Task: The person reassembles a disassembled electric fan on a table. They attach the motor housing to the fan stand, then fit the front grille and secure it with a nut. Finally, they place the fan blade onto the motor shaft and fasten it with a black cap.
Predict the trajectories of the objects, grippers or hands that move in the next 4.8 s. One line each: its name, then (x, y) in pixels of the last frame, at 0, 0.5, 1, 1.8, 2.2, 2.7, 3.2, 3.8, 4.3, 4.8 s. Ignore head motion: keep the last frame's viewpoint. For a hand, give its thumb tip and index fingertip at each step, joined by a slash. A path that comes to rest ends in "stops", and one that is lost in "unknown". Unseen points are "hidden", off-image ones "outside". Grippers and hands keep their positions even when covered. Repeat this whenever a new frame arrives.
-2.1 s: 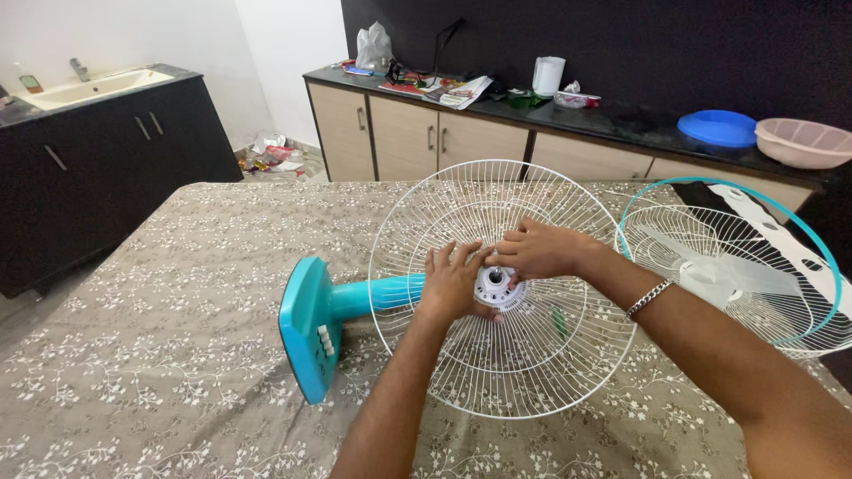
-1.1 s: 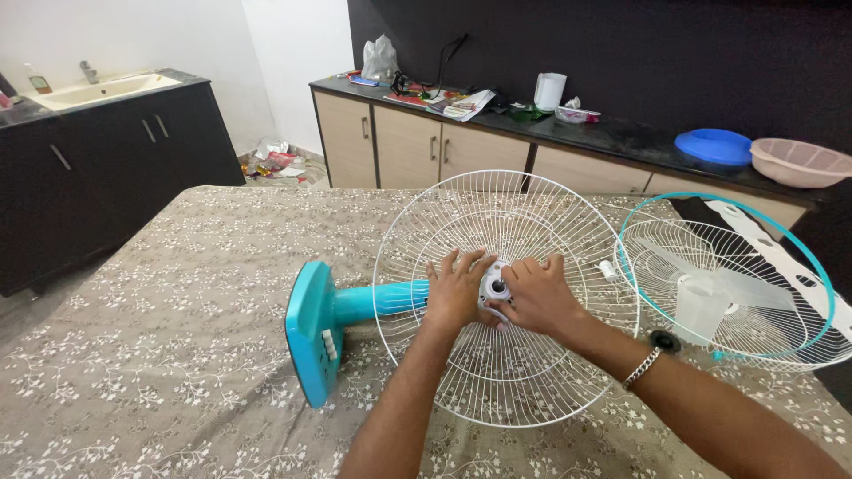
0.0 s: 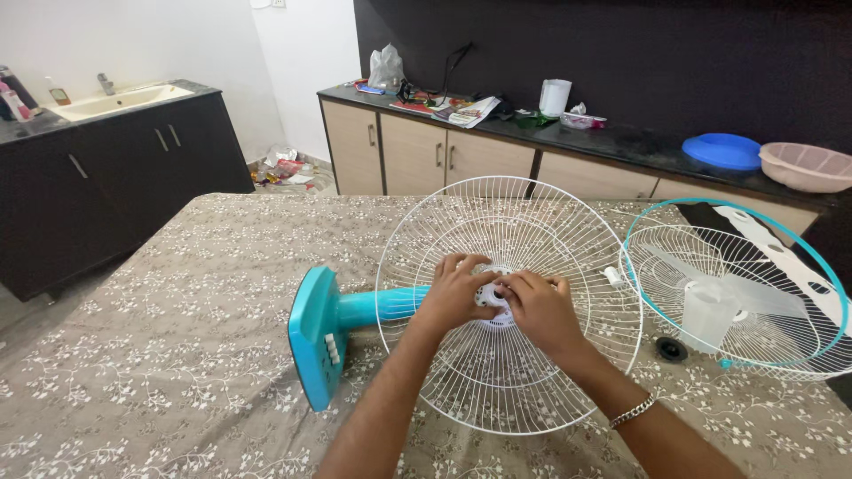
left hand: (497, 315)/(497, 278) (495, 317)/(500, 287) (480, 325)/(502, 297) (516, 308)/(485, 279) (517, 301)/(491, 280) (515, 315)/(502, 283) (507, 320)/(503, 289) (488, 322)/(504, 299) (413, 262)/(383, 235) (370, 298)/(374, 295)
right hand: (502, 294)/(502, 285) (506, 296)/(501, 291) (506, 305)/(502, 303) (504, 296)/(501, 289) (504, 295)/(501, 290) (507, 296)/(503, 292) (505, 298)/(502, 294) (505, 300)/(502, 296) (503, 311)/(499, 306) (517, 320)/(516, 302)

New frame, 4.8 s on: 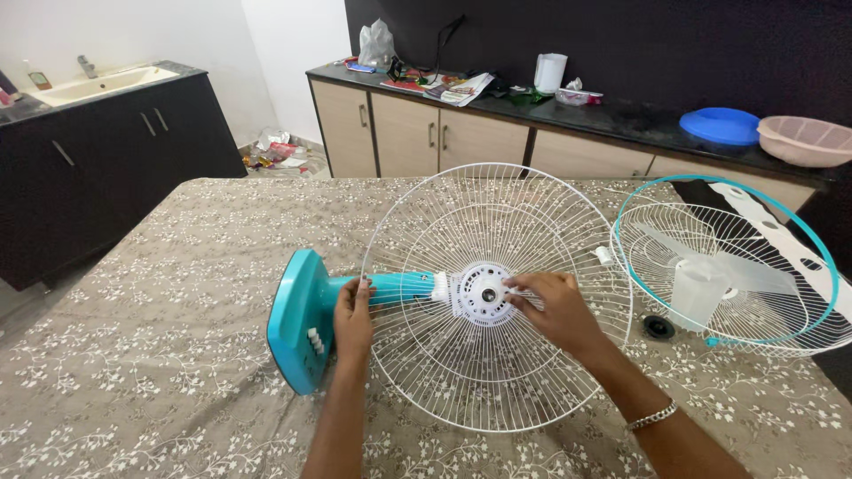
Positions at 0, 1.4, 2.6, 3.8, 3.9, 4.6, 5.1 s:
white wire rear fan grille: (495, 297) (484, 282) stops
translucent three-wing fan blade: (706, 274) (706, 274) (706, 274) (706, 274) (706, 274) (706, 274) (736, 223)
left hand: (362, 286)/(367, 282) (361, 303)/(367, 291) (499, 315)/(490, 278) (500, 312)/(491, 285) (500, 312)/(491, 284) (496, 310)/(488, 280) (445, 271)/(437, 260)
right hand: (509, 305)/(508, 286) (598, 274)/(589, 266) (605, 300)/(591, 292) (600, 308)/(569, 311) (610, 308)/(571, 311) (689, 288)/(750, 295) (743, 262)/(742, 263)

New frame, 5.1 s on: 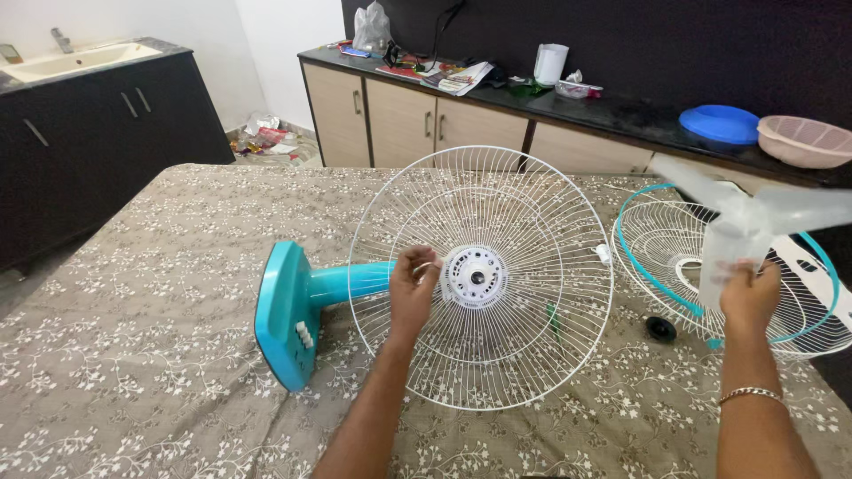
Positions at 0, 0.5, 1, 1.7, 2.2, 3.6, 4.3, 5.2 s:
translucent three-wing fan blade: (745, 220) (509, 269) (477, 282) (479, 279) stops
black blade cap: (660, 329) (660, 329) (660, 329) (660, 329) (652, 324) (482, 280) hidden (487, 276)
left hand: (439, 262)/(431, 250) (416, 251)/(423, 239) (466, 269)/(465, 259) (471, 264)/(466, 257) (456, 247)/(440, 245) (486, 294)/(485, 272) (507, 281)/(495, 271) (497, 282)/(490, 259)
right hand: (742, 259)/(740, 259) (580, 285)/(572, 278) (539, 295)/(540, 281) (571, 285)/(573, 271) (632, 326)/(654, 315) (506, 274)/(517, 255) (514, 332)/(530, 336) (512, 305)/(524, 307)

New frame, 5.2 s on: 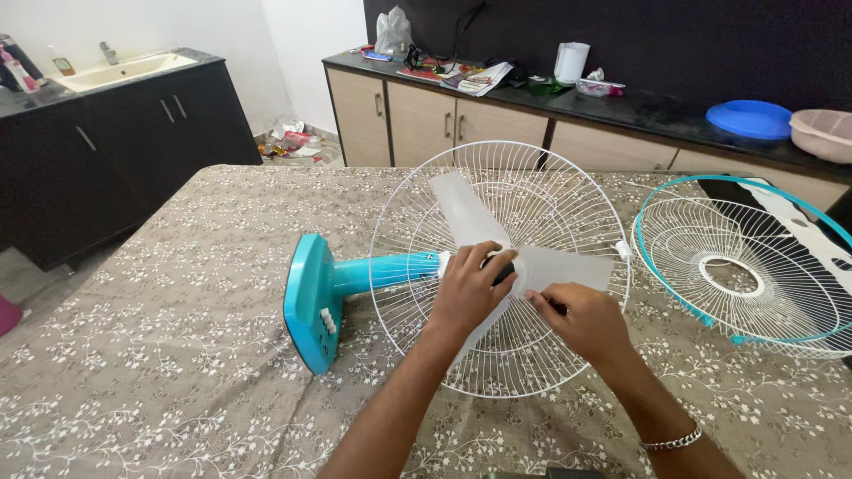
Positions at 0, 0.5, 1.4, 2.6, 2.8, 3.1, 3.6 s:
left hand: (514, 278)/(507, 255) (498, 289)/(494, 263) (506, 287)/(503, 264) (503, 291)/(501, 266) (498, 288)/(488, 271) (511, 278)/(492, 255) (503, 286)/(510, 265)
right hand: (529, 300)/(541, 302) (538, 291)/(548, 292) (535, 287)/(549, 273) (529, 324)/(529, 300) (531, 292)/(535, 260) (524, 287)/(536, 250) (527, 253)/(511, 221)

